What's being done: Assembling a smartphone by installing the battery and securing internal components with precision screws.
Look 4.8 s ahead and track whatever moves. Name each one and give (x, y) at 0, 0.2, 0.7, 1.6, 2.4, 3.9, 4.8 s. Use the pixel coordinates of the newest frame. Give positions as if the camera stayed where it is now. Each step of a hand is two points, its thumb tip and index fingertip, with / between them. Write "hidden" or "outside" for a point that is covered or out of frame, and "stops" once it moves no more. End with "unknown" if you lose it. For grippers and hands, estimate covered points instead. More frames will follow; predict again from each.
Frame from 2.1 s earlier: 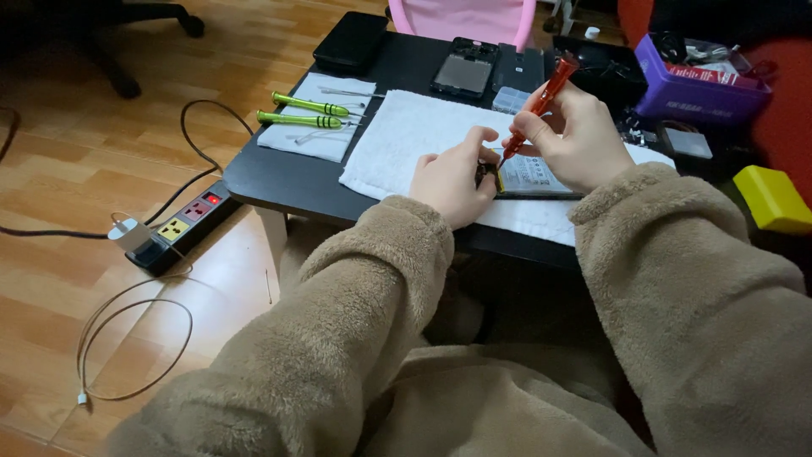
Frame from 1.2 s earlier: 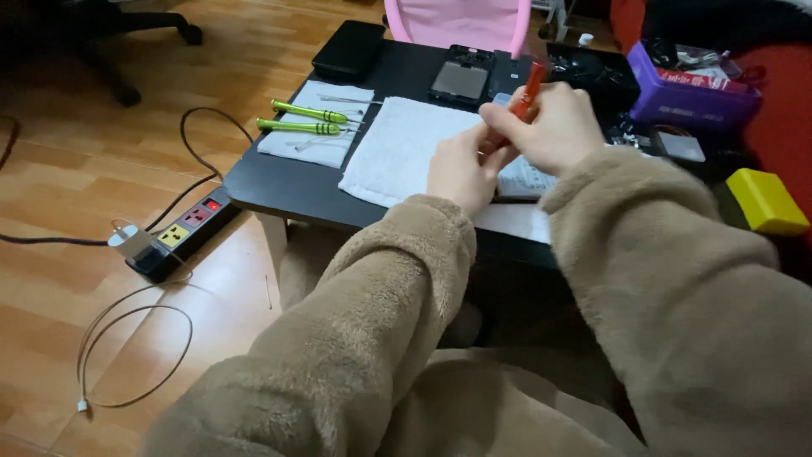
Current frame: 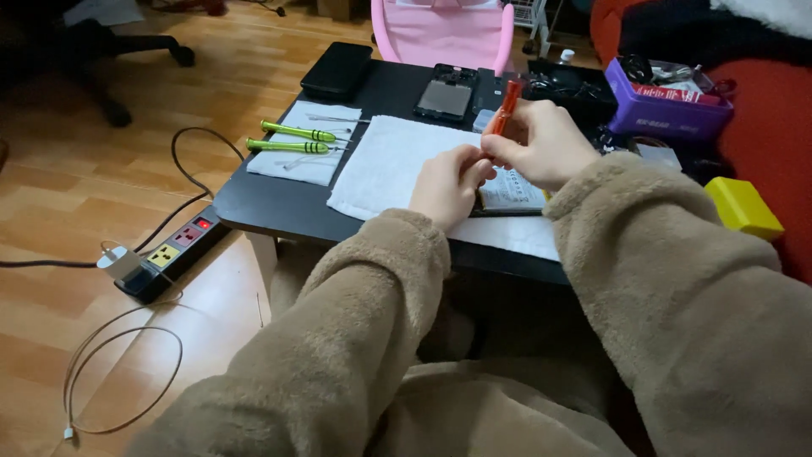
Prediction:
red precision screwdriver: (497, 126) (502, 129) (494, 125) (689, 165) (617, 172) (619, 174) (651, 161)
left hand: (493, 162)/(493, 163) (492, 178)/(485, 168) (489, 172)/(483, 172) (484, 209)/(476, 164) (479, 214)/(477, 139) (512, 197)/(507, 160) (510, 164)/(512, 151)
right hand: (485, 142)/(484, 139) (483, 143)/(495, 145) (477, 156)/(482, 145) (675, 151)/(672, 146) (604, 165)/(590, 160) (602, 167)/(584, 162) (621, 170)/(629, 156)

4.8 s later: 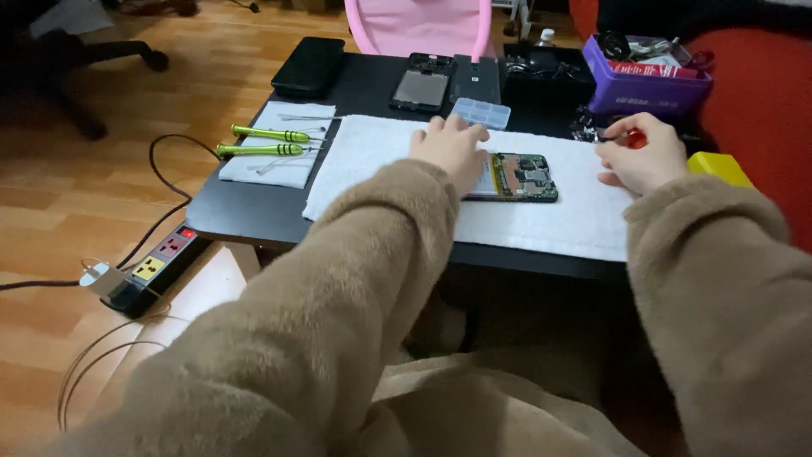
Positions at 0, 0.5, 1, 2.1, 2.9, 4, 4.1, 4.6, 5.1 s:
red precision screwdriver: (627, 138) (604, 124) (588, 126) (568, 128) (563, 127) (537, 157) (541, 156) (544, 165) (557, 156)
left hand: (485, 152)/(487, 138) (498, 165)/(493, 143) (497, 167)/(492, 145) (498, 167)/(494, 151) (498, 166)/(492, 155) (501, 158)/(509, 159) (504, 161)/(512, 156) (503, 168)/(512, 148) (501, 174)/(523, 174)
right hand: (598, 150)/(605, 135) (579, 136)/(586, 130) (570, 138)/(580, 124) (583, 134)/(562, 125) (577, 135)/(558, 119) (509, 171)/(514, 147) (515, 169)/(519, 147) (509, 173)/(522, 151) (540, 172)/(539, 158)

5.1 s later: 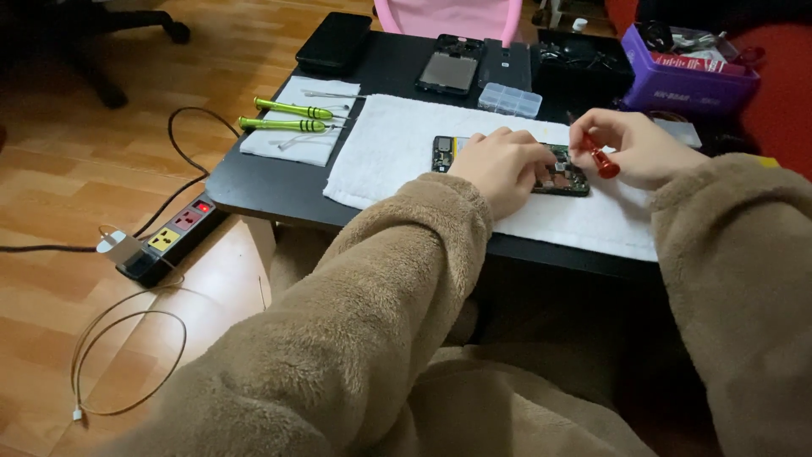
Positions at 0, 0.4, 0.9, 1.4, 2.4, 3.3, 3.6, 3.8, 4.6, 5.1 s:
red precision screwdriver: (593, 149) (585, 152) (586, 154) (619, 168) (596, 191) (586, 186) (577, 184) (571, 175) (584, 178) (614, 174)
left hand: (532, 164)/(554, 165) (556, 182)/(568, 177) (556, 188)/(570, 173) (556, 184)/(573, 175) (559, 184)/(550, 160) (555, 187)/(546, 162) (549, 193)/(542, 164) (550, 193)/(544, 165) (525, 197)/(503, 129) (524, 204)/(498, 137)
right hand: (572, 164)/(572, 150) (581, 168)/(569, 154) (578, 167)/(571, 154) (601, 178)/(602, 170) (590, 213)/(575, 186) (593, 207)/(566, 181) (574, 195)/(558, 179) (570, 189)/(554, 172) (567, 185)/(568, 172) (600, 176)/(604, 164)

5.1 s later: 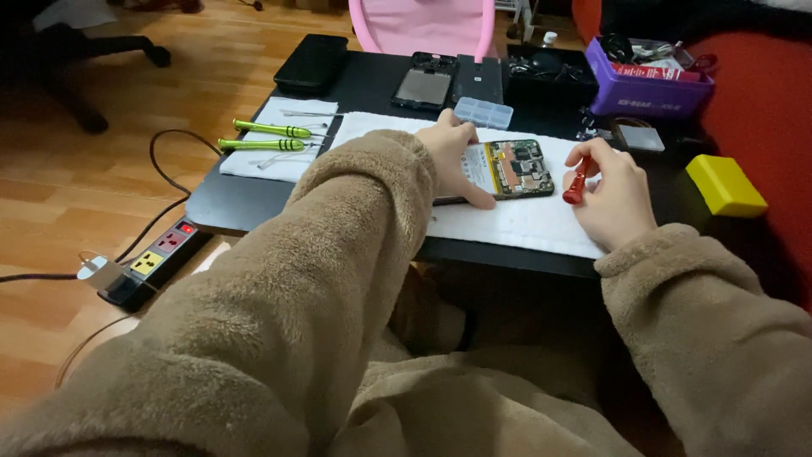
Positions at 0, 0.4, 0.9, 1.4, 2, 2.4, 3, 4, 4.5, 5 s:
red precision screwdriver: (580, 178) (559, 176) (545, 181) (539, 186) stops
opened smartphone with exposed battery: (483, 171) (460, 171) (457, 177) stops
thin metal pry tool: (303, 124) (303, 124) (303, 124) (303, 124) (303, 124) (303, 124) hidden (308, 123) (401, 119) (546, 112)
left hand: (496, 211)/(470, 148) (478, 206)/(462, 146) (492, 176)/(466, 146) (489, 170)/(461, 154) (489, 173)/(461, 155) (489, 172)/(460, 154) (315, 120)/(346, 115) (309, 125)/(310, 146) (383, 69)/(394, 63) (539, 122)/(556, 124)
right hand: (568, 180)/(571, 168) (571, 182)/(543, 178) (552, 170)/(534, 169) (549, 172)/(533, 160) (549, 176)/(512, 168) (548, 178)/(513, 169) (552, 174)/(520, 164) (548, 175)/(520, 168) (548, 161)/(529, 146) (552, 119)/(560, 163)

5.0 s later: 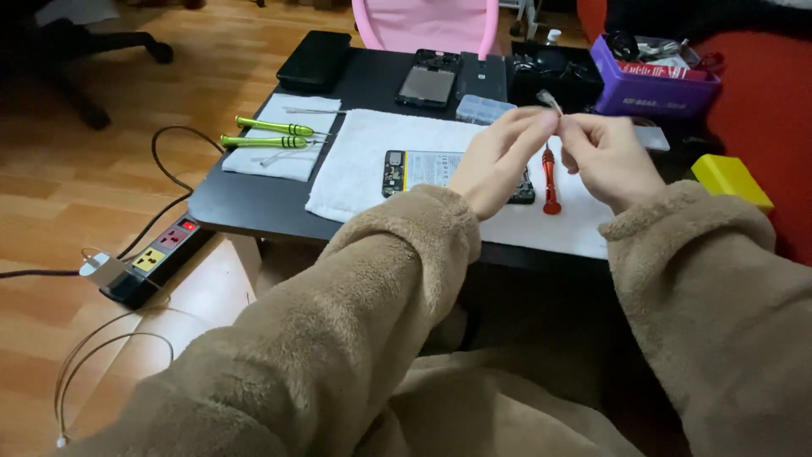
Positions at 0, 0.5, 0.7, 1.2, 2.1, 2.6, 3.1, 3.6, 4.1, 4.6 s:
thin metal pry tool: (554, 108) (546, 155) (542, 161) (526, 163) (549, 151) (541, 131) (549, 151) (532, 171) stops
left hand: (548, 117)/(564, 120) (491, 161)/(490, 156) (491, 163)/(489, 154) (502, 155)/(492, 153) (500, 173)/(511, 171) (499, 182)/(504, 184) stops
right hand: (560, 115)/(567, 160) (557, 155)/(532, 149) (561, 153)/(531, 166) (541, 168)/(528, 168) (548, 153)/(536, 164) (530, 127)/(525, 120) (535, 158)/(531, 158) (539, 171)/(527, 174) stops

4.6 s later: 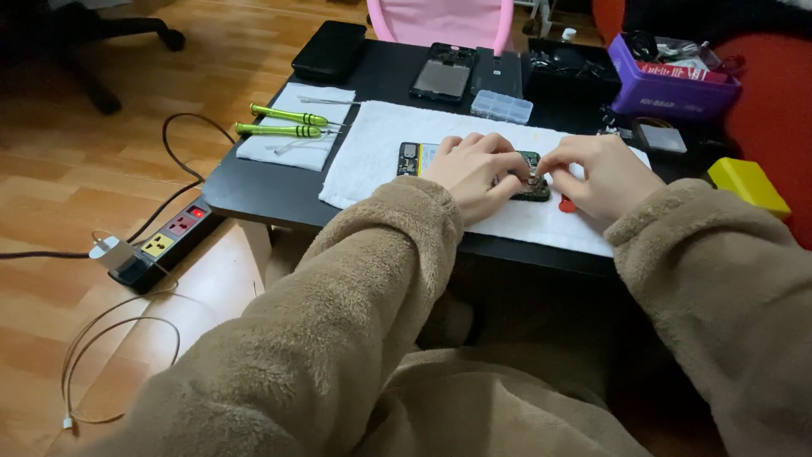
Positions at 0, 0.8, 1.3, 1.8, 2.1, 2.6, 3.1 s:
thin metal pry tool: (543, 173) (546, 161) (550, 152) (540, 136) (507, 123) (310, 101) (317, 113)
left hand: (515, 177)/(518, 184) (504, 180)/(517, 189) (506, 182)/(519, 190) (515, 143)/(524, 112) (470, 125)/(476, 121) (282, 88)/(292, 97) (424, 119)/(432, 99)
right hand: (551, 172)/(538, 173) (561, 160)/(546, 159) (554, 156)/(536, 134) (545, 140)/(540, 111) (544, 139)/(546, 107) (581, 156)/(575, 147) (576, 161)/(558, 163)

